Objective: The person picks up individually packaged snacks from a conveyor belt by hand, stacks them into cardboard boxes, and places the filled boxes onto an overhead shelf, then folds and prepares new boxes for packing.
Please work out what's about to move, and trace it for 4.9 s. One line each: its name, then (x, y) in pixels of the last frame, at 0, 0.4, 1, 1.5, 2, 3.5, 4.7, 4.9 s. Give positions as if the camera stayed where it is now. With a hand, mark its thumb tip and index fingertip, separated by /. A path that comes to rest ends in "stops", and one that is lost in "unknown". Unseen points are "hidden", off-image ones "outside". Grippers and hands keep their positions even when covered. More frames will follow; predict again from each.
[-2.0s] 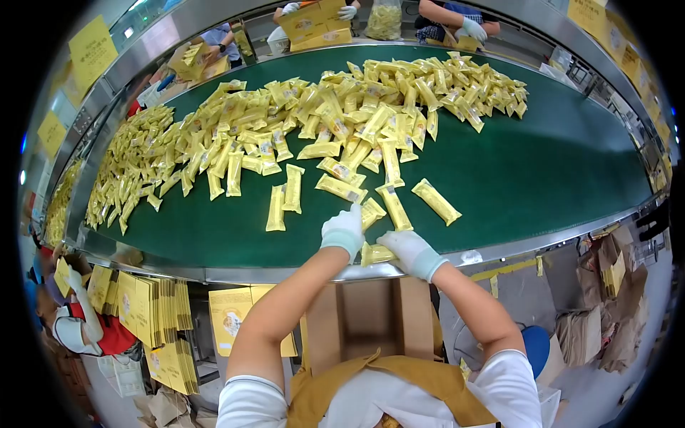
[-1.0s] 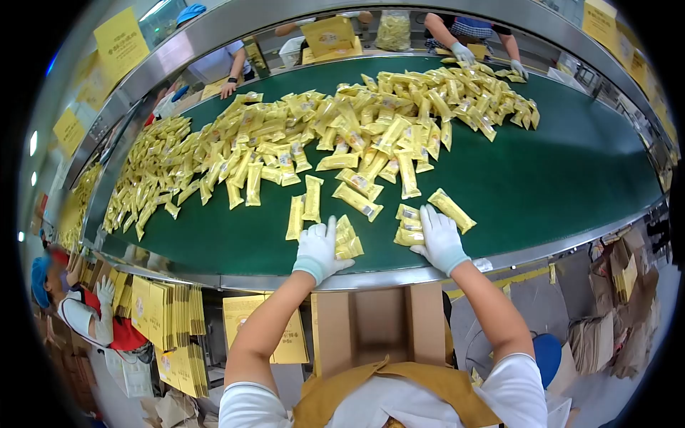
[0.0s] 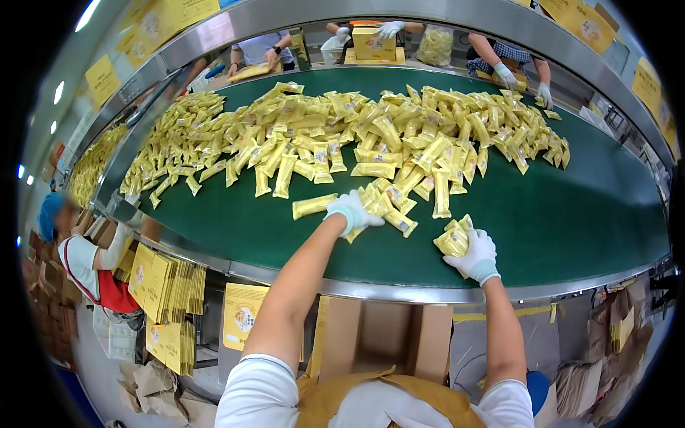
bunch of yellow snack packets: (367, 205) (352, 249) (329, 286) (379, 330) (381, 319) (357, 318) stops
bunch of yellow snack packets: (455, 241) (449, 249) (382, 352) (359, 367) (358, 364) (354, 354) stops
bunch of yellow snack packets: hidden hidden hidden hidden hidden (326, 254) (312, 235) (309, 238)
bunch of yellow snack packets: hidden hidden hidden hidden hidden hidden (388, 215) (371, 211)
left hand: (382, 223)/(354, 196) (361, 274)/(348, 223) (333, 281)/(342, 248) (380, 333)/(396, 311) (383, 329)/(399, 305) (353, 229)/(354, 211) (319, 247)/(302, 235) (316, 255)/(301, 241)
right hand: (447, 259)/(468, 232) (446, 271)/(462, 228) (390, 364)/(366, 328) (367, 381)/(353, 355) (371, 365)/(368, 359) (395, 220)/(402, 197) (392, 232)/(401, 215) (378, 222)/(382, 213)

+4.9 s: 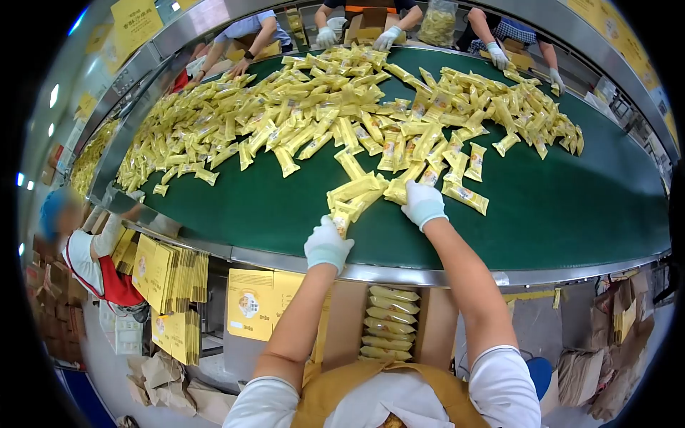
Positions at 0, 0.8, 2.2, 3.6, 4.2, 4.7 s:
bunch of yellow snack packets: (338, 223) (350, 247) (333, 223) (377, 314) (376, 303) (352, 298)
bunch of yellow snack packets: (401, 193) (435, 226) (440, 233) (352, 352) (349, 353) (349, 336)
left hand: (346, 240)/(329, 226) (352, 271)/(339, 222) (333, 248)/(320, 197) (367, 322)/(382, 291) (361, 328)/(384, 288) (383, 209)/(368, 175)
right hand: (409, 204)/(412, 194) (433, 252)/(449, 212) (434, 258)/(454, 209) (353, 367)/(345, 334) (357, 368)/(354, 340) (396, 193)/(409, 166)

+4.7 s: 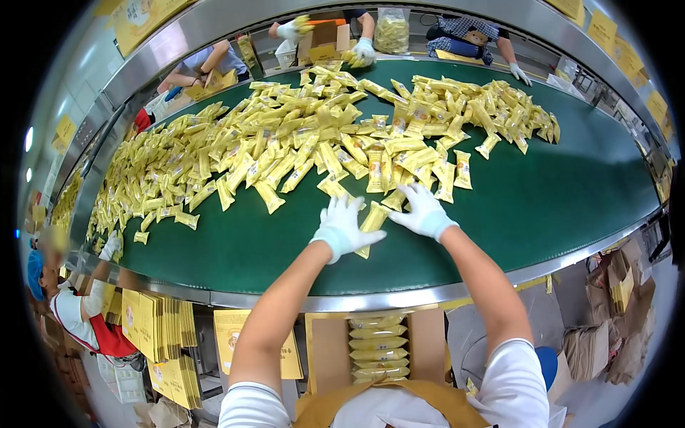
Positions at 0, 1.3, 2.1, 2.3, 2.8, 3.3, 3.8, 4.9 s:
yellow cardboard box: (379, 351) (379, 351) (379, 351) (379, 351) (379, 351) (379, 351) (379, 351) (345, 367)
bunch of yellow snack packets: hidden (329, 266) (383, 201) (360, 210) (339, 235) (303, 250) (349, 356) (340, 354)
bunch of yellow snack packets: hidden (421, 257) (386, 233) (406, 237) (413, 252) (399, 290) (341, 383) (348, 397)
left hand: (382, 236)/(359, 202) (331, 271)/(311, 243) (379, 217)/(370, 199) (348, 220)/(345, 205) (348, 255)/(327, 213) (318, 271)/(296, 225) (352, 382)/(337, 319) (366, 379)/(360, 343)
right hand: (392, 217)/(399, 186) (416, 264)/(435, 247) (402, 244)/(400, 236) (426, 241)/(421, 235) (415, 276)/(426, 234) (402, 321)/(413, 262) (352, 380)/(338, 362) (355, 319)/(379, 307)

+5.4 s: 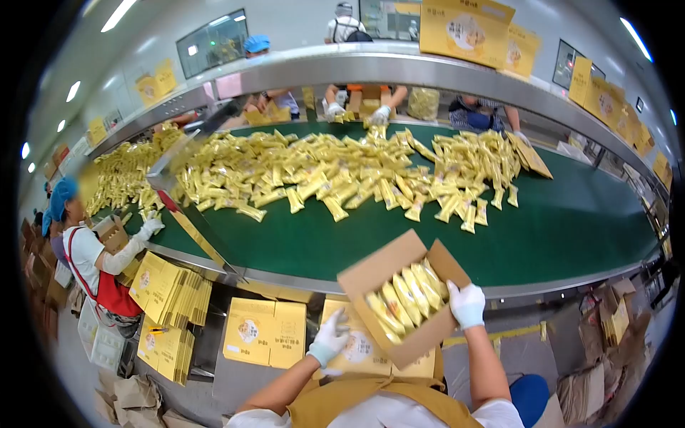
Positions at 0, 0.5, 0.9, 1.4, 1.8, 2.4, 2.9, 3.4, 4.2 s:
yellow cardboard box: (405, 300) (381, 281) (370, 179) (371, 50) (374, 52) (380, 56) stops
yellow cardboard box: (375, 348) (375, 348) (375, 348) (375, 348) (375, 348) (368, 338) (386, 335) (406, 331) (357, 331)
bunch of yellow snack packets: (424, 287) (402, 276) (401, 177) hidden hidden hidden hidden hidden hidden
bunch of yellow snack packets: (390, 312) (355, 286) (332, 189) hidden hidden hidden hidden hidden hidden
left hand: (347, 332)/(341, 309) (349, 320)/(342, 306) (324, 216)/(318, 200) (333, 40)/(320, 30) (346, 68)/(326, 51) (336, 318)/(309, 308) (332, 333)/(353, 341) (334, 374)/(357, 363) (352, 321)/(357, 298)
right hand: (449, 281)/(455, 288) (431, 289)/(428, 287) (419, 246)/(430, 219) (400, 39)/(420, 18) (397, 83)/(407, 55) (410, 322)/(430, 322) (474, 307)/(470, 293) (444, 318)/(451, 306) (377, 355)/(394, 315)

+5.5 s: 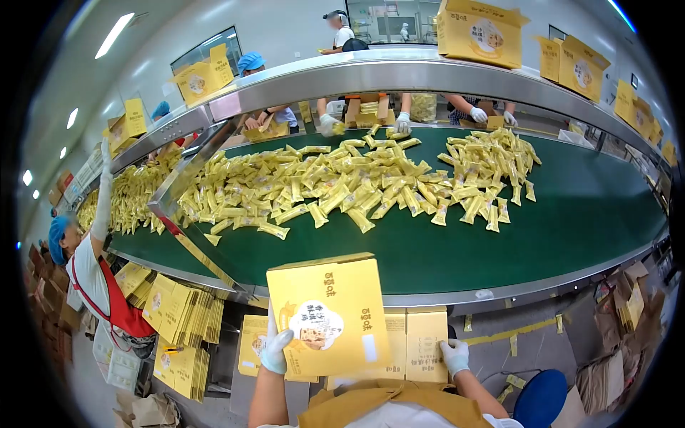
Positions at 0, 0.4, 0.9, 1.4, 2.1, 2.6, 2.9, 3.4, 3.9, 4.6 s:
flattened yellow carton: (401, 345) (405, 348) (414, 322) (548, 267) (447, 199) (426, 178) (393, 189) (360, 196) (370, 245) (395, 253)
right hand: (440, 344)/(446, 343) (436, 343)/(440, 343) (468, 329)/(465, 320) (570, 288)/(572, 285) (453, 195)/(454, 191) (429, 197)/(430, 193) (392, 214)/(398, 202) (374, 236)/(373, 217) (348, 307)/(365, 273) (464, 312)/(466, 295)

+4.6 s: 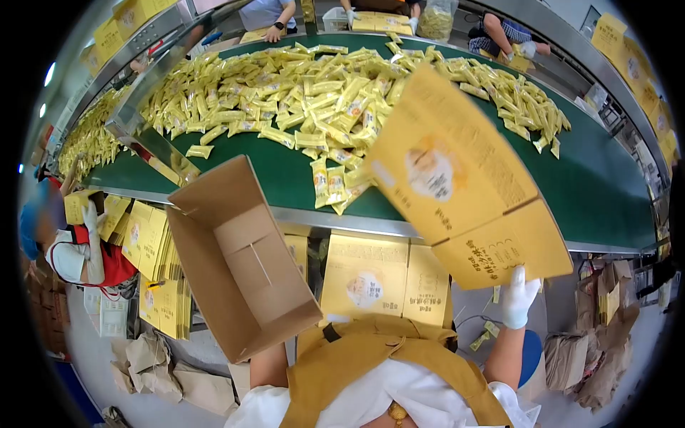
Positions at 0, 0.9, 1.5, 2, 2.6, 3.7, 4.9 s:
yellow cardboard box: hidden hidden (377, 290) (387, 282) (376, 277) (368, 270) (368, 270)
flattened yellow carton: (462, 187) (380, 280) (322, 248) stops
right hand: (518, 266)/(518, 247) (428, 276)/(446, 259) (427, 285)/(438, 246) (410, 289)/(428, 256) (431, 282)/(429, 271) (405, 175)/(398, 165) (418, 154)/(432, 149)

